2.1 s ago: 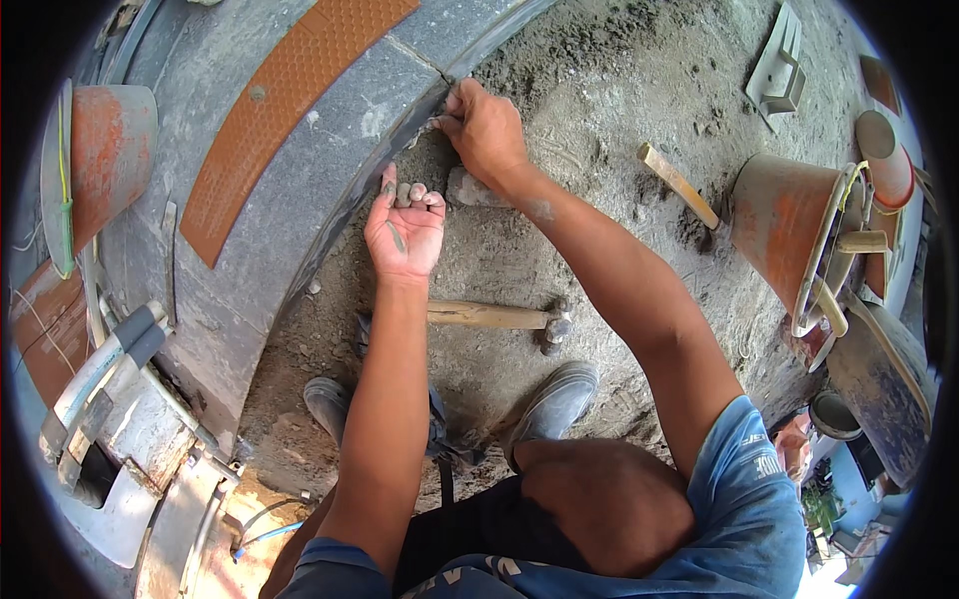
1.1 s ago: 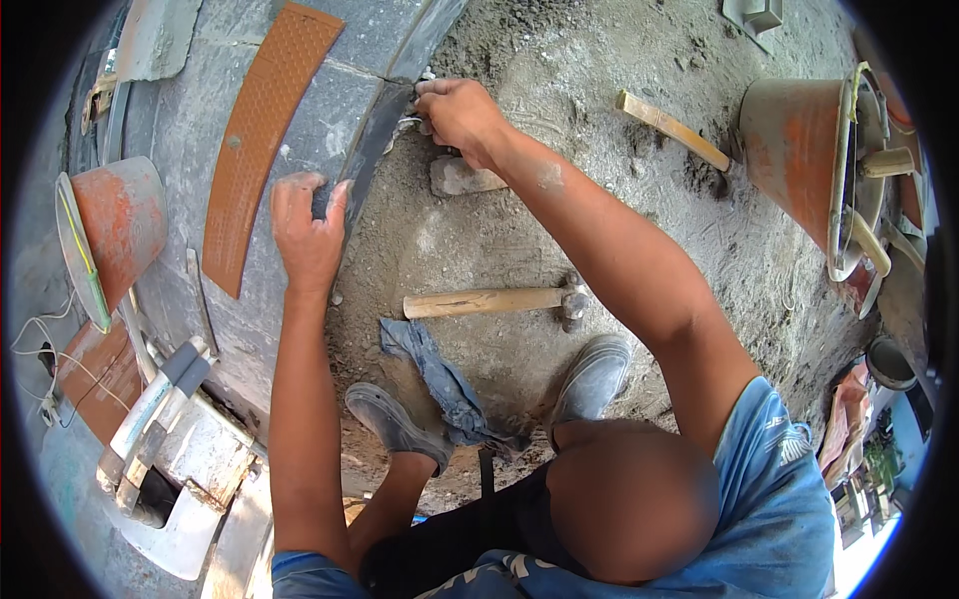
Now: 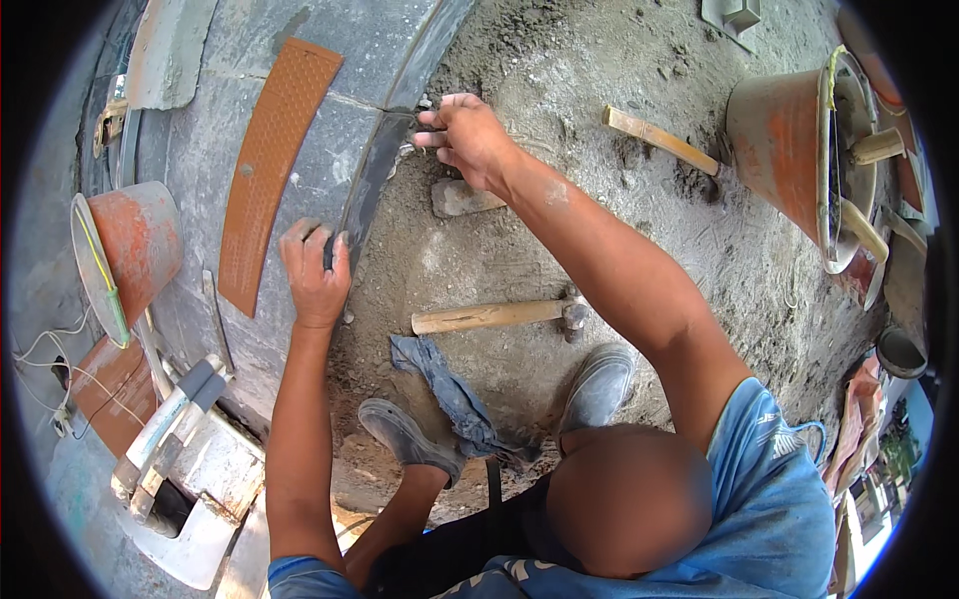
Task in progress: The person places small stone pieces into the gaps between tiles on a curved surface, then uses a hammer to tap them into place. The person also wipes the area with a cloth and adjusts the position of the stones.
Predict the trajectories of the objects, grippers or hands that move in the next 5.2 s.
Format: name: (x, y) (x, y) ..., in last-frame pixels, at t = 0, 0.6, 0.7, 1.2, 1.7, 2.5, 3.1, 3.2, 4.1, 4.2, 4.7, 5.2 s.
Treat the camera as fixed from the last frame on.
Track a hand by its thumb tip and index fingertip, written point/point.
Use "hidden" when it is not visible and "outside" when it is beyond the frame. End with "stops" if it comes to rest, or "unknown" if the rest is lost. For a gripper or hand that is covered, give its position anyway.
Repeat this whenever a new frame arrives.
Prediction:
small pale stone chip: (348, 316) (348, 316) (348, 316) (348, 316) (348, 316) (361, 299) (350, 315) stops
left hand: (339, 238)/(328, 228) (341, 240)/(330, 231) (341, 242)/(329, 231) (311, 333)/(292, 322) (353, 426)/(351, 411) (339, 344)/(336, 335) (341, 340)/(351, 316) (340, 339)/(349, 315) (341, 347)/(351, 316) (343, 345)/(352, 315) (340, 351)/(356, 317) (340, 352)/(358, 317)
right hand: (438, 113)/(438, 106) (444, 115)/(448, 115) (452, 110)/(454, 120) (516, 116)/(516, 141) (566, 242)/(572, 209) (368, 302)/(373, 296) (362, 321)/(360, 324) (362, 319)/(361, 320) (362, 307)/(363, 311) stops

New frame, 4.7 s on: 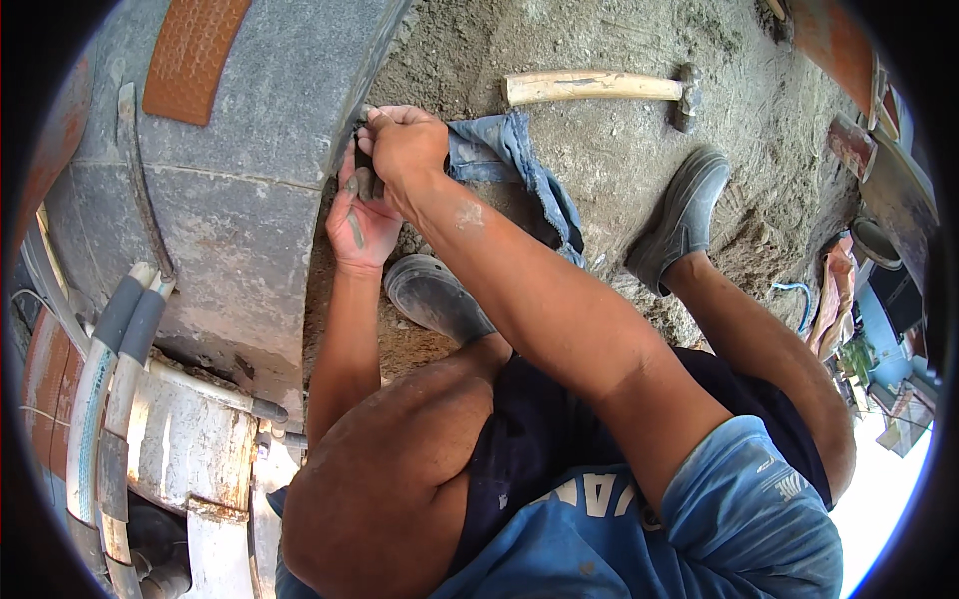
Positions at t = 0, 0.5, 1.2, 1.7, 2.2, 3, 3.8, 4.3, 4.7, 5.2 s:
ball-peen hammer with wooden handle: (605, 85) (605, 85) (605, 85) (647, 104) (446, 188) (414, 177) (414, 185) (399, 189) stops
right hand: (373, 112)/(370, 119) (374, 111)/(373, 113) (518, 76)/(515, 109) (680, 84)/(663, 86) (422, 179)/(427, 187) (391, 177)/(400, 182) (392, 179)/(393, 187) (380, 176)/(381, 185) (377, 179)/(378, 187) (372, 176)/(374, 182)

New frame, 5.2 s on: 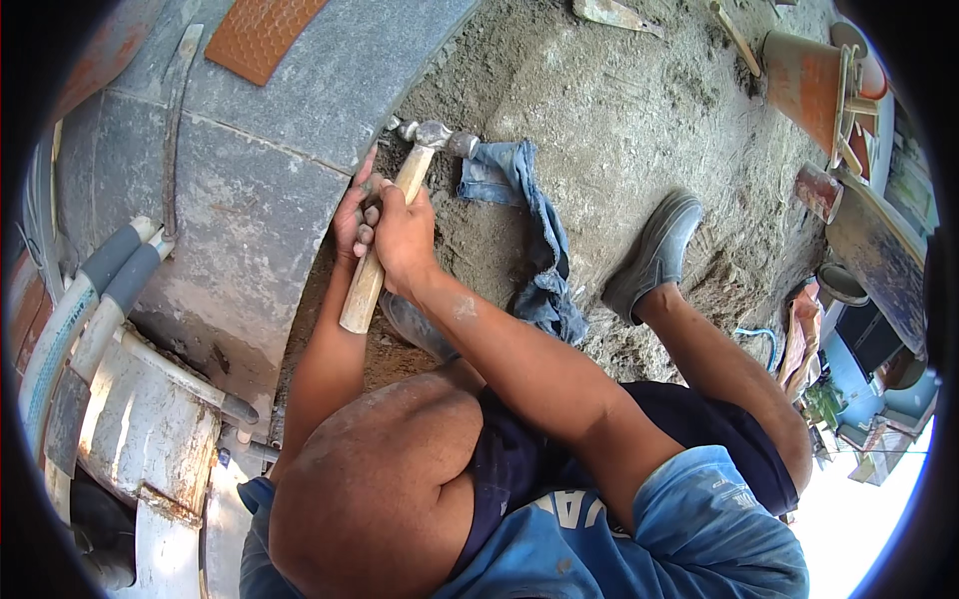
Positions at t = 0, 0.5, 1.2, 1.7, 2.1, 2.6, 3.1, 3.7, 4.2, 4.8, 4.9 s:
ball-peen hammer with wooden handle: (402, 198) (473, 190) (590, 136) (650, 114) stops
blue denim rag: (542, 228) (542, 228) (542, 228) (510, 209) (555, 176) (562, 112) (546, 107) (512, 93) (552, 114) (519, 156) (517, 159)
left hand: (363, 184)/(372, 153) (360, 188)/(377, 148) (362, 226)/(339, 183) (331, 159)/(313, 125) (336, 157)/(326, 131) (346, 158)/(333, 132) (356, 156)/(343, 127) (358, 154)/(344, 125) (351, 157)/(340, 126) (346, 158)/(333, 123) (345, 158)/(330, 123)
right hand: (386, 184)/(385, 191) (448, 192)/(455, 199) (645, 105)/(663, 97) (503, 209)/(516, 155) (563, 93)/(562, 100) outside outside outside (462, 41)/(467, 30) (400, 127)/(407, 107) (394, 137)/(400, 117)

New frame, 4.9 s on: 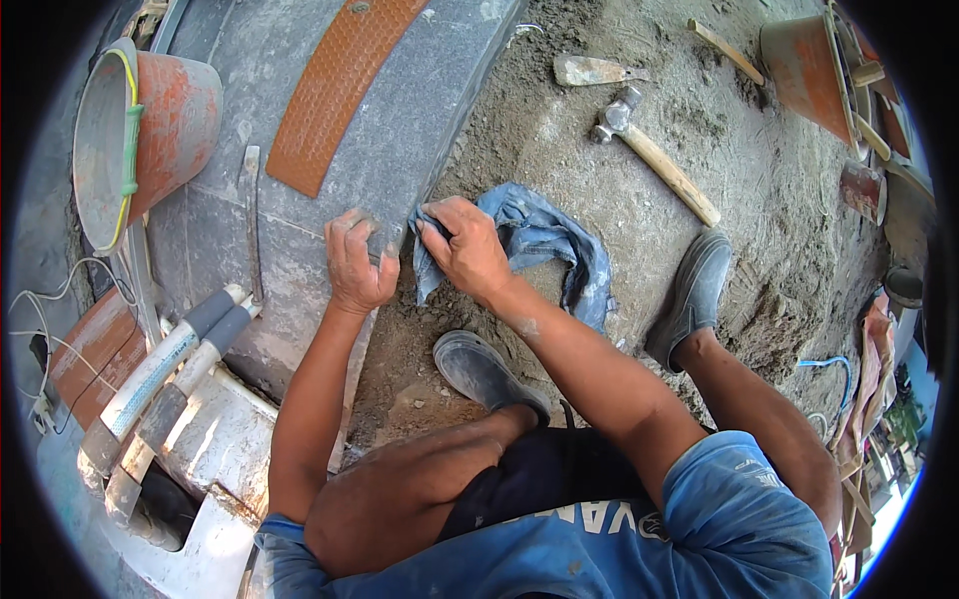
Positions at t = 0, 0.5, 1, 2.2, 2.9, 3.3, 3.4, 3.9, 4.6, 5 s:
blue denim rag: (532, 232) (526, 258) (526, 265) (469, 323) (485, 266) (635, 251) (667, 225) (598, 159) (562, 118) (537, 110)
left hand: (390, 246)/(374, 221) (376, 243)/(359, 221) (364, 262)/(342, 241) (458, 356)/(444, 321) (452, 332)/(465, 324) (527, 308)/(533, 265) (502, 190)/(514, 139) (441, 105)/(440, 65) (452, 102)/(444, 67) (452, 100)/(441, 67)
right hand: (426, 227)/(429, 209) (434, 293)/(435, 282) (429, 286)/(424, 276) (504, 295)/(515, 283) (531, 228)/(507, 209) (641, 167)/(617, 176) (669, 131)/(643, 148) (551, 47)/(556, 48) outside/(532, 11) (522, 22)/(520, 21)

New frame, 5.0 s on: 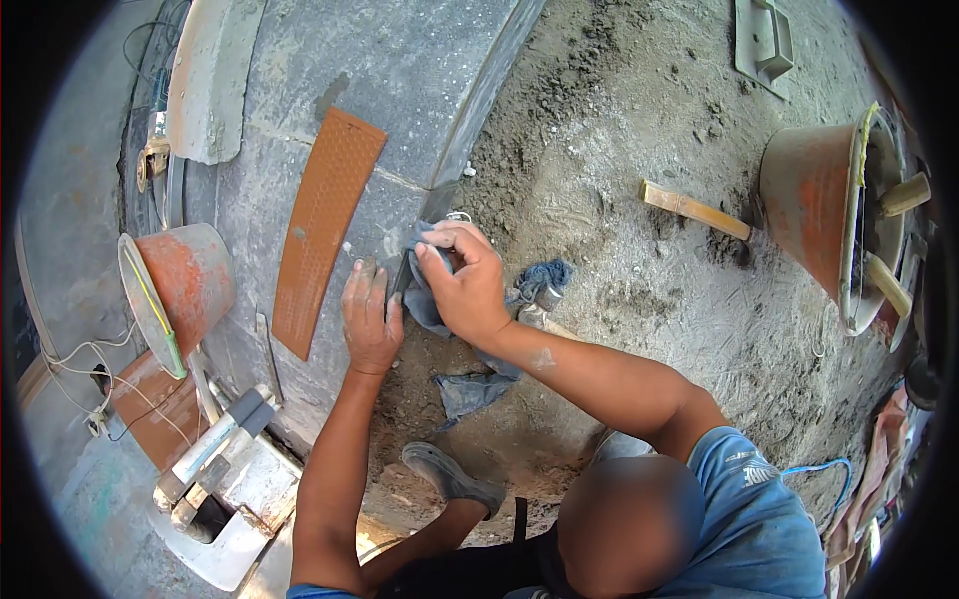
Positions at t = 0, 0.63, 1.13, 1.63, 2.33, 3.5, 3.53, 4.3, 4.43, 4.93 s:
blue denim rag: (450, 322) (466, 327) (466, 312) (466, 304) (474, 303) (473, 302) (472, 303) (511, 379) (520, 370) (520, 370)
small metal trowel blade: (521, 259) (521, 259) (521, 259) (521, 259) (521, 259) (521, 259) (521, 259) (521, 259) (521, 259) (464, 260)
right hand: (425, 246)/(429, 237) (429, 243)/(432, 234) (466, 218)/(468, 216) (457, 184)/(460, 184) (459, 201)/(462, 194) (463, 185)/(456, 186) (461, 186)/(453, 188) (516, 407)/(521, 384) (506, 319)/(516, 297) (485, 283)/(491, 259)

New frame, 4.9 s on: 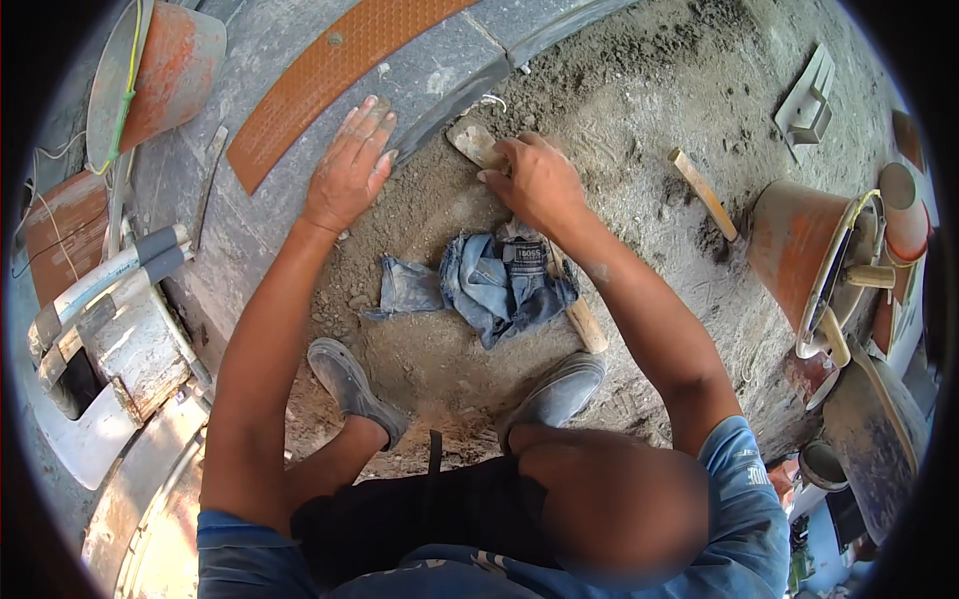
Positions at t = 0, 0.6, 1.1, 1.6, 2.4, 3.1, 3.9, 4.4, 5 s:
small metal trowel blade: (479, 145) (489, 161) (489, 161) (489, 161) (491, 155) (434, 316) (263, 347) (291, 318) (270, 356)
left hand: (387, 153)/(394, 113) (374, 155)/(379, 115) (294, 279)/(286, 275) (325, 324)/(317, 311) (311, 385)/(306, 361) (337, 381)/(336, 368) (300, 353)/(307, 347) (288, 335)/(289, 318) (270, 362)/(270, 354)
right hand: (493, 173)/(506, 156) (524, 156)/(529, 151) (524, 173)/(539, 161) (555, 189)/(574, 177) (492, 185)/(513, 156) (465, 322)/(466, 311) (267, 339)/(263, 339) (306, 324)/(303, 318) (282, 359)/(285, 360)

